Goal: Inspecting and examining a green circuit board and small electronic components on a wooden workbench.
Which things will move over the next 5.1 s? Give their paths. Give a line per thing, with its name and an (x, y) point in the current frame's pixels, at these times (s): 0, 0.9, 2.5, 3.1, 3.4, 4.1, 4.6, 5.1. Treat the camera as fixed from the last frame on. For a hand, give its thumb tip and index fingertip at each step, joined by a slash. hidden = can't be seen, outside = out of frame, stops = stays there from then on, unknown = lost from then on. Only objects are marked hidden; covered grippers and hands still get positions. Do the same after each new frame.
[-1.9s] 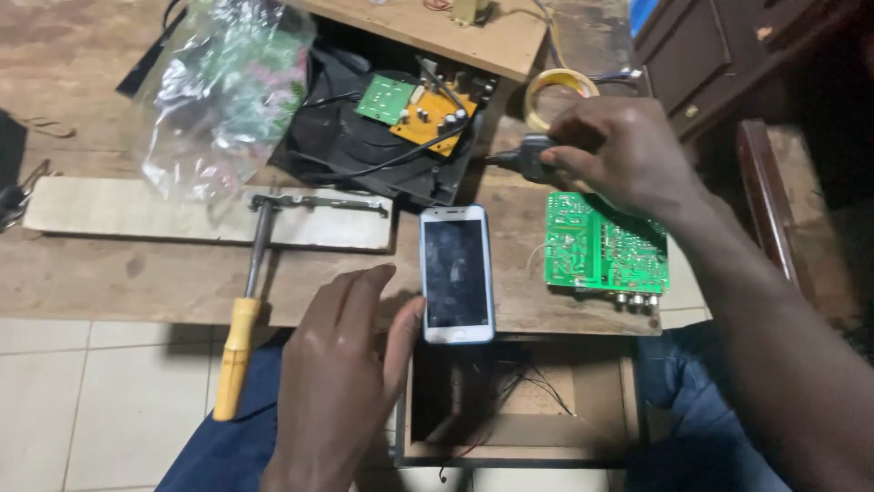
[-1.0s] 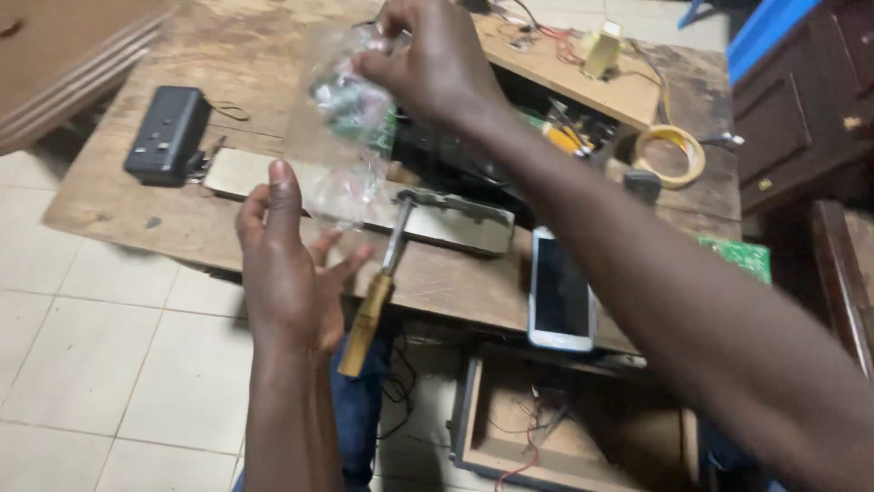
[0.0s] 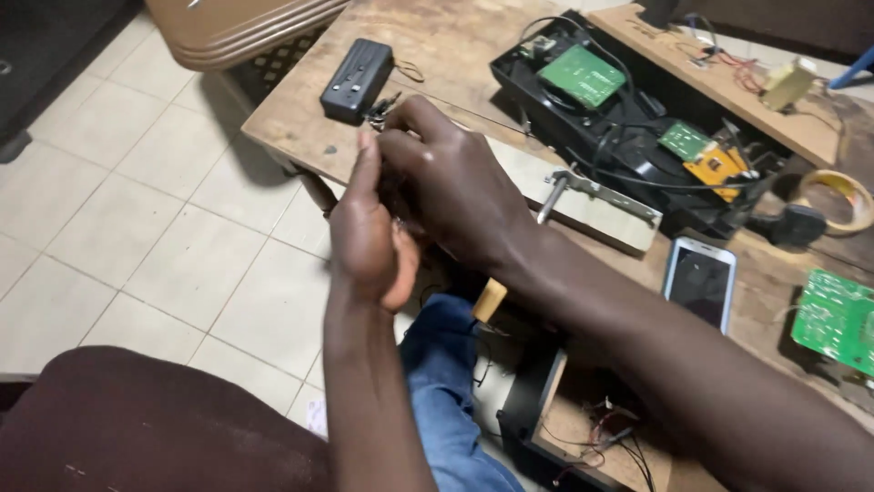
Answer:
clear plastic bag: (363, 195) (345, 136) hidden hidden hidden hidden hidden hidden
left hand: (363, 133)/(415, 112) (316, 153)/(335, 102) (328, 278)/(327, 261) (619, 291)/(611, 282) (576, 256)/(585, 247) (607, 283)/(623, 266) (610, 308)/(609, 318) (608, 312)/(618, 316)
right hand: (379, 170)/(379, 160) (333, 134)/(351, 130) (863, 445)/(835, 432) outside outside outside outside outside

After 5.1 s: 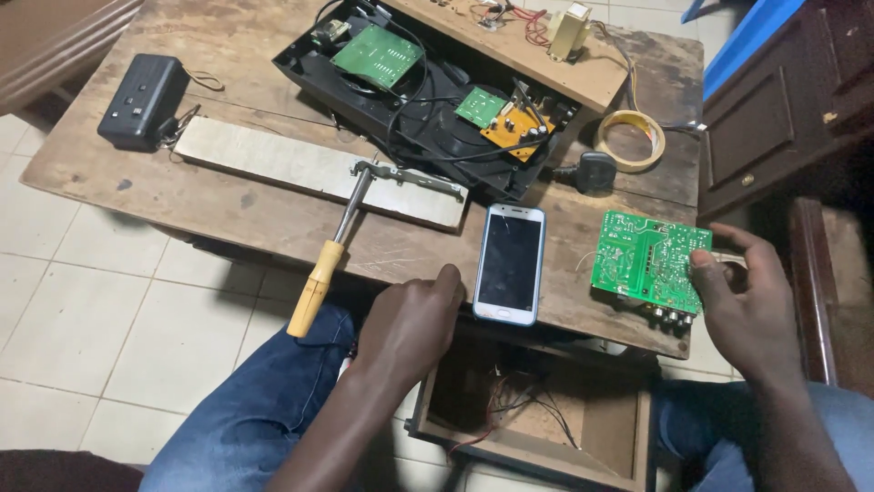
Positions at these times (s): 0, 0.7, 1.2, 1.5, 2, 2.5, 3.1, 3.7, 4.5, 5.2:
small green component with metal tip: hidden hidden hidden (293, 118) (425, 218) (561, 359) (600, 375) hidden hidden hidden
left hand: (439, 298)/(449, 300) (338, 136)/(336, 127) (308, 126)/(297, 124) (276, 116)/(267, 122) (379, 224)/(382, 233) (512, 361)/(514, 344) (545, 396)/(542, 383) (549, 372)/(553, 357) (437, 291)/(449, 289) (431, 255)/(419, 269)
right hand: (697, 258)/(711, 231) (700, 257)/(708, 229) (700, 256)/(710, 230) (699, 258)/(708, 232) (677, 326)/(695, 270) (622, 366)/(614, 335) (643, 373)/(635, 320) (739, 341)/(711, 341) outside (723, 241)/(703, 222)

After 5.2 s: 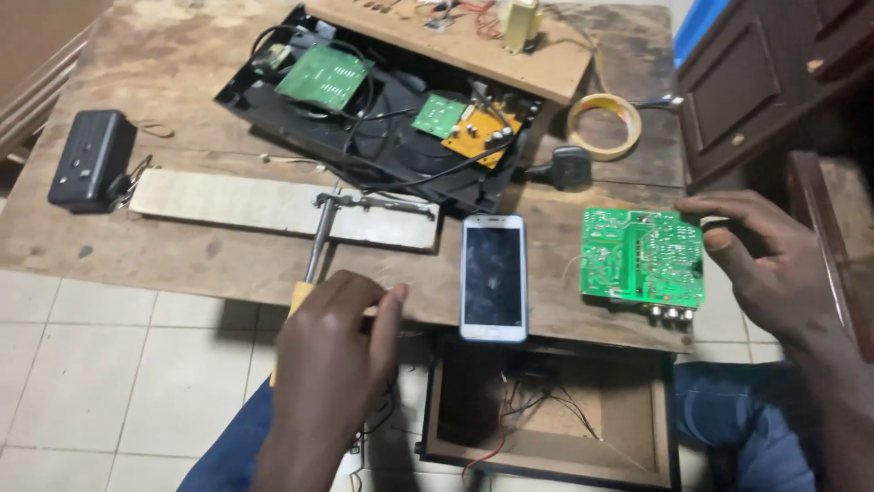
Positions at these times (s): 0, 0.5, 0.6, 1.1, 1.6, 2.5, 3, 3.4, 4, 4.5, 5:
black casing with circuit boards: (376, 116) (376, 116) (376, 116) (376, 116) (376, 116) (376, 116) (376, 116) (376, 116) (385, 115) (389, 107) (384, 92)
left hand: (397, 293)/(388, 308) (397, 268)/(348, 220) (401, 268)/(351, 219) (434, 305)/(423, 304) (431, 315)/(422, 289) (341, 267)/(325, 270) (333, 305)/(276, 251) (352, 290)/(296, 233) (452, 205)/(407, 169) (452, 189)/(420, 151) (445, 175)/(434, 149)
right hand: (711, 231)/(689, 209) (695, 239)/(677, 197) (694, 239)/(677, 196) (706, 232)/(681, 196) (704, 224)/(679, 199) (667, 197)/(665, 170) (475, 212)/(478, 182) (475, 211)/(480, 180) (565, 133)/(552, 96) (558, 135)/(558, 94) (562, 131)/(558, 90)

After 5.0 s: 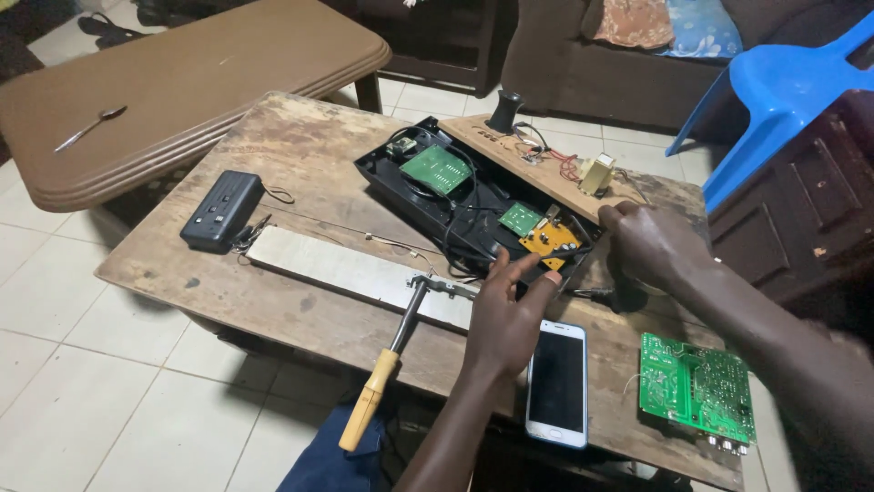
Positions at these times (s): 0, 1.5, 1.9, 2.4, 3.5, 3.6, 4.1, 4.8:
green circuit board with heatsink: (695, 388) (695, 388) (695, 388) (695, 388) (695, 388) (698, 384) (732, 424) (664, 463)
left hand: (559, 279)/(535, 257) (396, 279)/(414, 275) (402, 281)/(420, 277) (445, 296)/(458, 295) (654, 483)/(655, 459) (657, 481)/(657, 458) (674, 476)/(652, 411) (623, 464)/(603, 425)
right hand: (615, 260)/(615, 228) (487, 180)/(491, 189) (498, 193)/(503, 181) (813, 281)/(805, 263) (704, 451)/(713, 352) (707, 447)/(715, 351) (794, 434)/(720, 402) (764, 368)/(754, 348)

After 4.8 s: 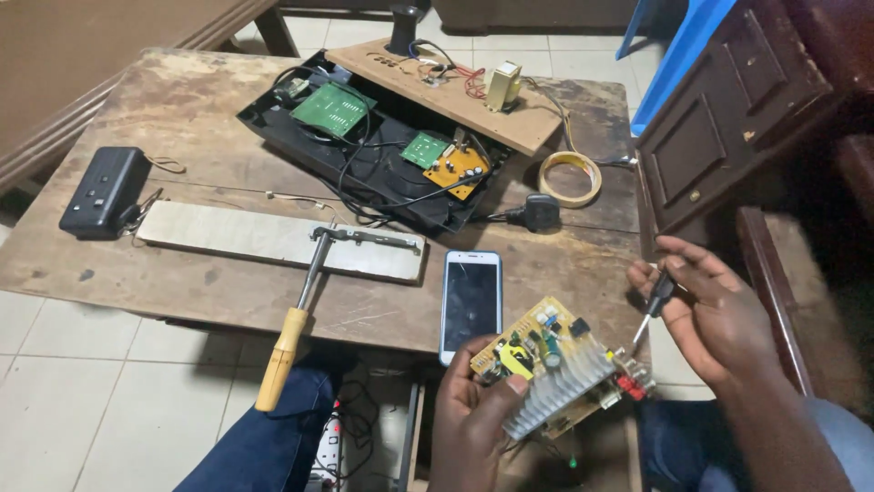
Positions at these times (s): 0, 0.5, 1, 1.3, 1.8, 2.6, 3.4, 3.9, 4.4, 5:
green circuit board with heatsink: (557, 372) (529, 415) (513, 434) (529, 440) (580, 428) (549, 389) (543, 346) (551, 352) (566, 349) (576, 348)
black-handled screwdriver: (657, 298) (628, 235) (572, 235) stops
left hand: (520, 379)/(509, 345) (471, 364)/(498, 335) (475, 378)/(545, 391) (484, 353)/(564, 407) (525, 374)/(550, 367) (491, 365)/(495, 342) (499, 367)/(481, 334) (515, 376)/(495, 346) (519, 384)/(507, 349) (506, 395)/(507, 354)
right hand: (669, 264)/(661, 247) (657, 234)/(672, 233) (579, 353)/(539, 334) (556, 404)/(563, 424) (608, 375)/(611, 384) (624, 356)/(588, 335) (629, 347)/(618, 340) (639, 342)/(630, 335) (647, 329)/(639, 319) (655, 321)/(644, 312)

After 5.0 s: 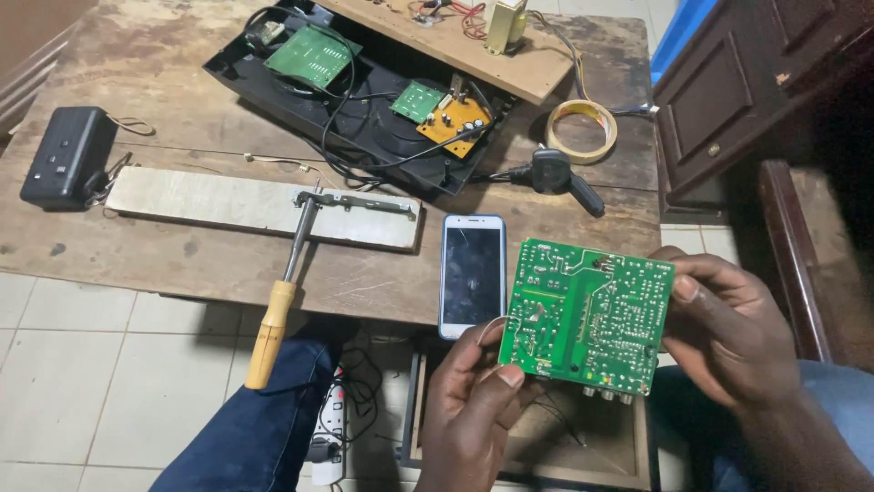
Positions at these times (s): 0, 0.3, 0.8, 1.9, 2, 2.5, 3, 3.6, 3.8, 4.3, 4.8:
green circuit board with heatsink: (587, 317) (588, 315) (593, 316) (665, 284) (674, 273) (669, 257) (643, 303) (639, 315) (634, 321) (581, 347) (552, 357)
left hand: (512, 369)/(513, 324) (519, 367)/(508, 336) (538, 380)/(520, 346) (578, 421)/(574, 362) (565, 397)/(566, 355) (549, 362)/(559, 357) (551, 366)/(561, 340) (551, 370)/(552, 362) (561, 375)/(562, 376) (530, 399)/(532, 376) (479, 356)/(501, 318)
right hand: (677, 287)/(665, 278) (679, 288)/(669, 275) (671, 282)/(659, 271) (684, 355)/(623, 259) (727, 316)/(647, 234) (786, 273)/(655, 206) (736, 291)/(651, 267) (708, 372)/(643, 299) (715, 359)/(625, 257) (720, 367)/(592, 360) (637, 393)/(594, 432)

